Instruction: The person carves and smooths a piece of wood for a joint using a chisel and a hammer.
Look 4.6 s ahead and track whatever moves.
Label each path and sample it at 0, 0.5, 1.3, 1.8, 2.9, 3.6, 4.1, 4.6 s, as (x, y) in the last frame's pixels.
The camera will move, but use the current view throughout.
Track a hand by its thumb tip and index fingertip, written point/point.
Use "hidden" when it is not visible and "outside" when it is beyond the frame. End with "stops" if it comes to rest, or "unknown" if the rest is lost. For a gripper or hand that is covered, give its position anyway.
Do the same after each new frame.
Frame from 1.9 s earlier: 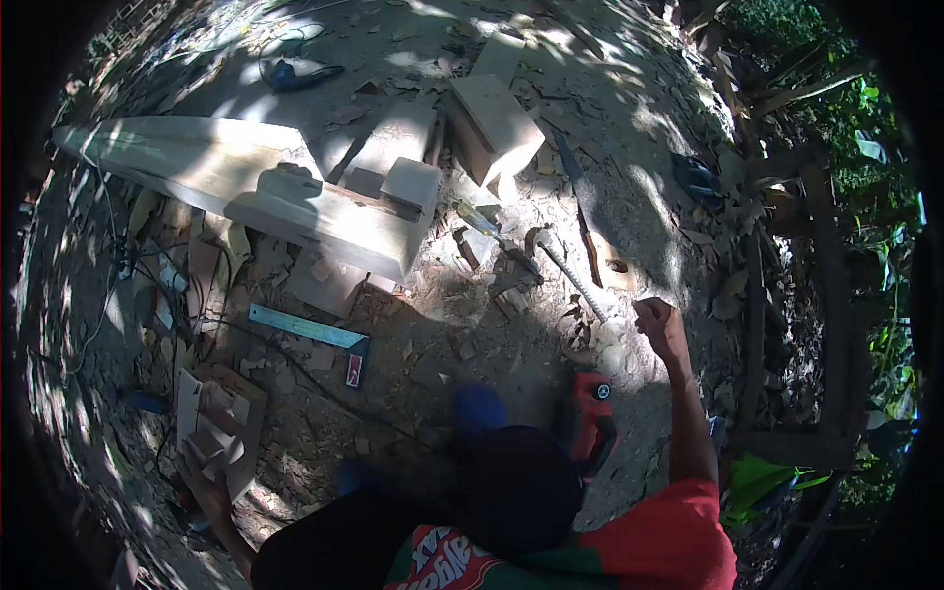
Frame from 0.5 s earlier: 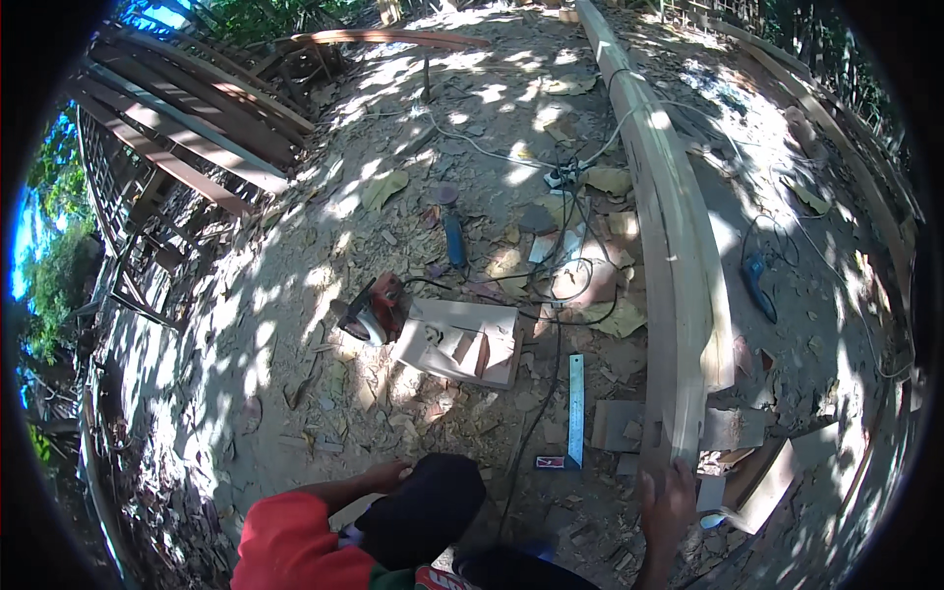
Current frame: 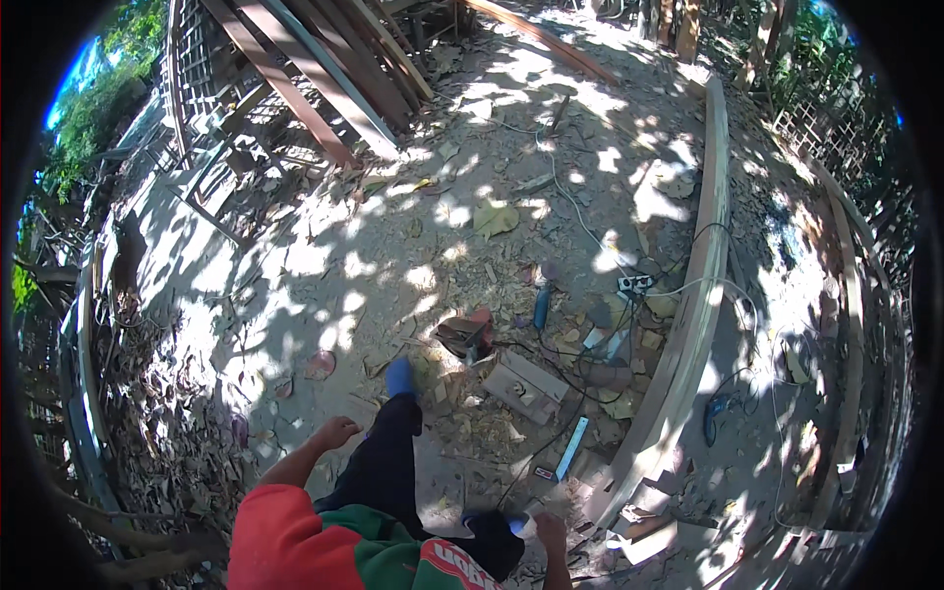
wooden-handled hatchet: hidden hidden hidden hidden (573, 81) (325, 197) (314, 310) (327, 485)
left hand: (363, 433)/(358, 435) (327, 317)/(328, 330) (362, 195)/(361, 192) (388, 111)/(387, 121) (448, 95)/(446, 100) (418, 148)/(423, 149) (344, 262)/(363, 274) (369, 377)/(371, 374)
right hand: (536, 522)/(535, 521) (468, 373)/(466, 381) (497, 123)/(497, 132) (523, 102)/(527, 110) (539, 84)/(551, 96) (318, 189)/(315, 201) (276, 277)/(278, 289) (297, 459)/(306, 465)

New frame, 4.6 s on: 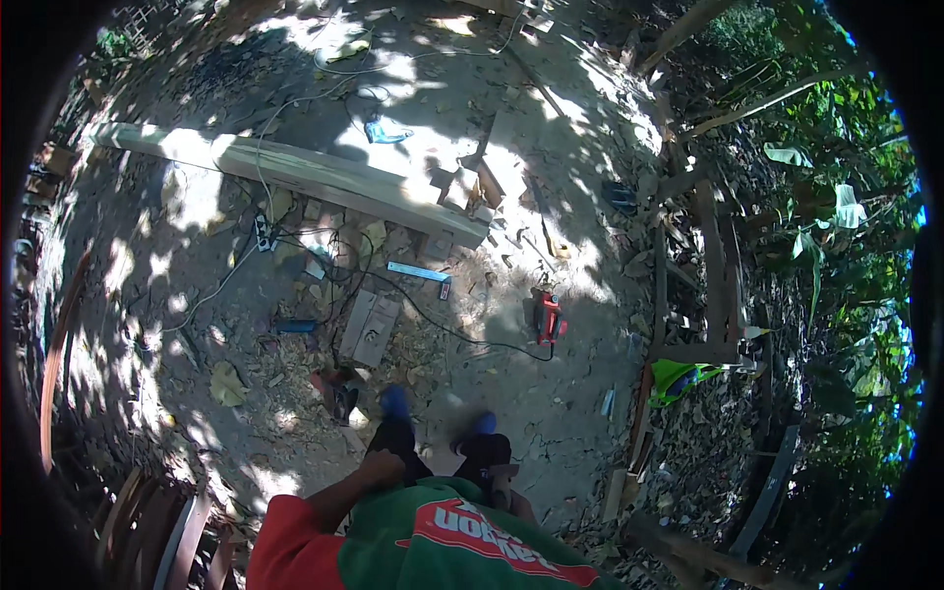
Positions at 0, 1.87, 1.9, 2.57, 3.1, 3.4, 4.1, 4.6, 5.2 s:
wooden-handled hatchet: (501, 484) (482, 317) (482, 317) (445, 318) (454, 314) (467, 304) (472, 306) (427, 296) (396, 318)
small wood block with a dark mark: (372, 336) (413, 335) (414, 335) (417, 334) (418, 335) (409, 335) (384, 333) (370, 328) (371, 331)
left hand: (400, 477)/(396, 475) (419, 343)/(404, 330) (418, 342)/(404, 328) (412, 341)/(402, 340) (424, 340)/(402, 330) (431, 333)/(421, 323) (387, 340)/(371, 327) (360, 332)/(350, 331) (361, 329)/(355, 330)
right hand: (489, 512)/(493, 503) (487, 330)/(491, 330) (486, 332)/(489, 331) (448, 327)/(449, 322) (457, 321)/(458, 318) (471, 315)/(474, 315) (476, 317)/(480, 317) (434, 309)/(428, 300) (408, 325)/(401, 314)

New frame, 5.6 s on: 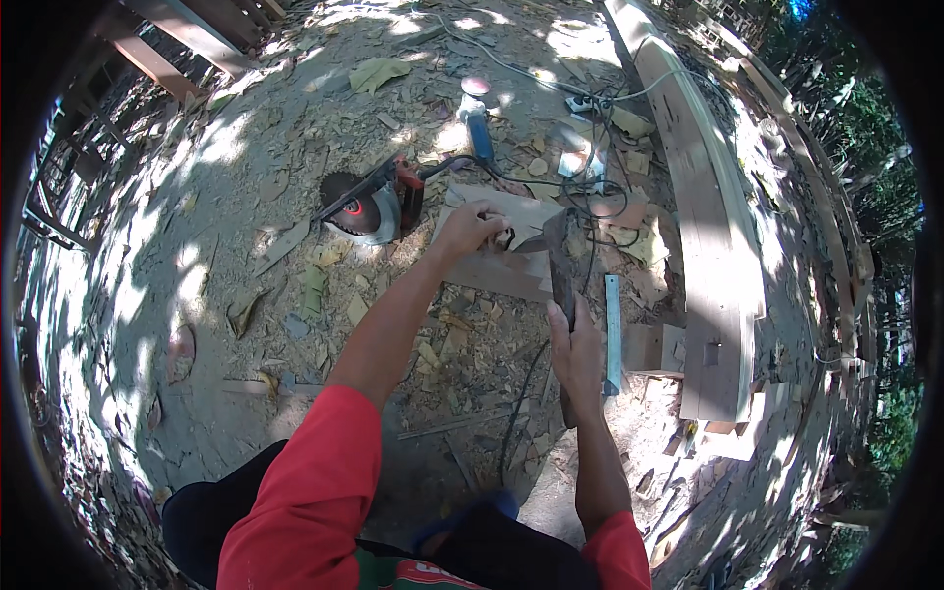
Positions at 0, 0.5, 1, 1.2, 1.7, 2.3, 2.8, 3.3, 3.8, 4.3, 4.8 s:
wooden-handled hatchet: (562, 277) (624, 274) (610, 286) (616, 284) (611, 285) (558, 279) (557, 285) (539, 397) (526, 408) stops
small wood block with a dark mark: (506, 240) (514, 242) (516, 242) (516, 241) (517, 241) (510, 239) (503, 238) (511, 236) (526, 262) (509, 215) (510, 219)
thin wood shim: hidden hidden hidden hidden hidden hidden hidden hidden (540, 274) (614, 406) (656, 399)
left hand: (509, 225)/(501, 222) (505, 224)/(497, 219) (507, 225)/(499, 221) (507, 225)/(499, 221) (508, 224)/(500, 219) (507, 223)/(500, 221) (503, 220)/(497, 215) (509, 248)/(504, 206) (516, 286)/(519, 233) (510, 236)/(503, 193) (647, 332)/(646, 334)
right hand: (554, 306)/(564, 292) (607, 303)/(608, 297) (596, 311)/(601, 306) (602, 308)/(600, 312) (598, 308)/(596, 315) (552, 308)/(565, 294) (545, 308)/(560, 295) (526, 408)/(546, 389) (535, 268)/(544, 263) (665, 405)/(611, 413) (662, 431)/(659, 418)

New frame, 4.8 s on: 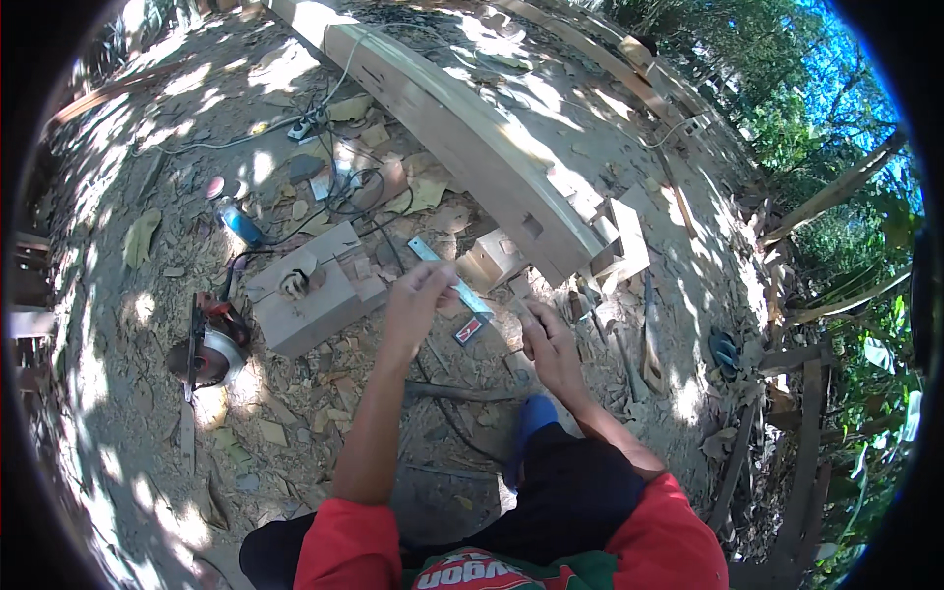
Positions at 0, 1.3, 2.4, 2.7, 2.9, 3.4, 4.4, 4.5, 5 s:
thin wood shim: (499, 305) (586, 253) (580, 250) (579, 248) (581, 250) (581, 253) (573, 246) stops
left hand: (446, 270)/(452, 268) (583, 239)/(577, 233) (577, 233)/(566, 228) (577, 232)/(565, 231) (576, 234)/(566, 233) (578, 238)/(569, 237) (565, 235)/(562, 228) stops
right hand: (523, 322)/(516, 315) (593, 268)/(591, 265) (594, 256)/(589, 261) (593, 254)/(587, 263) (593, 258)/(591, 267) (591, 266)/(588, 273) (583, 261)/(585, 262) stops

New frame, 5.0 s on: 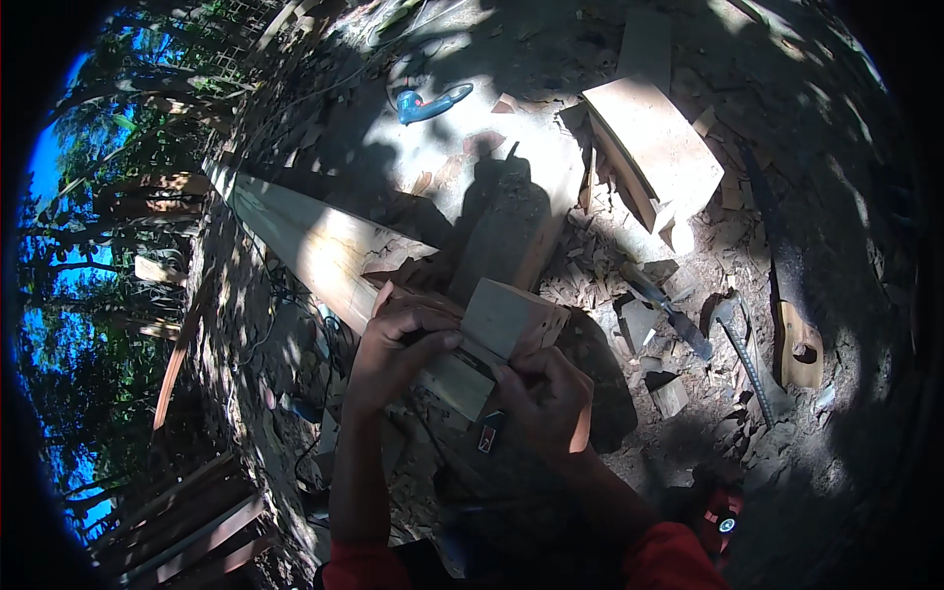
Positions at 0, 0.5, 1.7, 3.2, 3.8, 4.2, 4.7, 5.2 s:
thin wood shim: (478, 354) (484, 356) (489, 370) (500, 346) (511, 335) (508, 319) (525, 328) (566, 289)
left hand: (456, 342)/(456, 333) (456, 342)/(454, 330) (460, 365)/(464, 351) (475, 332)/(466, 321) (485, 325)/(479, 320) (476, 311)/(476, 301) (498, 321)/(492, 311) (521, 285)/(515, 281)
right hand: (501, 370)/(517, 369) (502, 375)/(516, 379) (513, 393)/(515, 382) (519, 352)/(538, 358) (527, 332)/(548, 278) (533, 320)/(546, 278) (535, 329)/(552, 281) (581, 280)/(607, 228)

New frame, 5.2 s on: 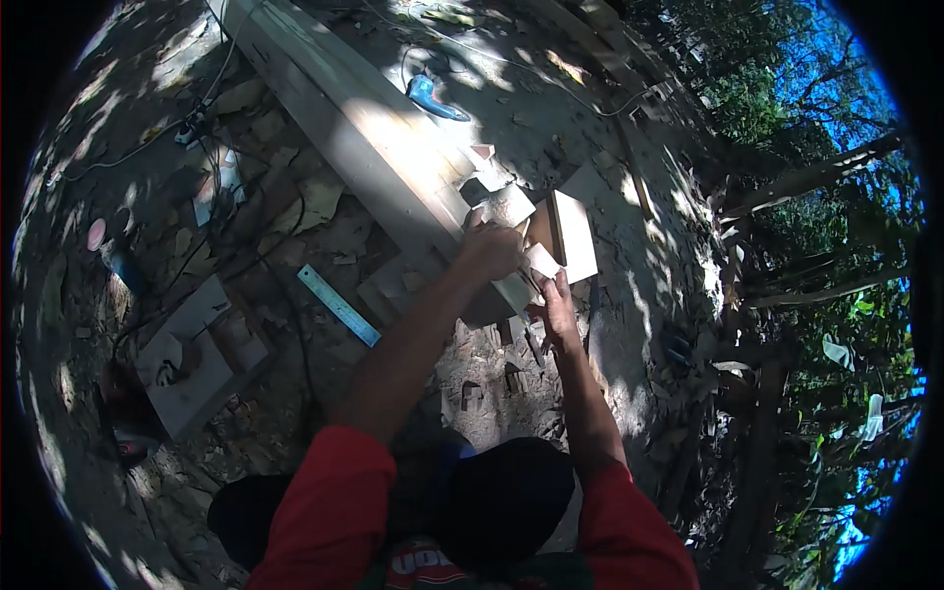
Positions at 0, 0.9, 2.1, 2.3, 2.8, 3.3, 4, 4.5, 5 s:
thin wood shim: (529, 277) (502, 286) (507, 283) (507, 277) (507, 279) (507, 278) (508, 275) (505, 281) (499, 289)
left hand: (522, 259)/(509, 256) (506, 328)/(505, 289) (516, 315)/(511, 288) (518, 313)/(514, 287) (522, 320)/(516, 287) (524, 322)/(514, 286) (521, 320)/(512, 283) (521, 323)/(510, 287) (518, 330)/(509, 294)
right hand: (543, 276)/(551, 262) (514, 289)/(523, 272) (538, 278)/(524, 271) (545, 273)/(531, 262) (542, 275)/(532, 263) (539, 278)/(521, 276) (443, 435)/(450, 434) stops

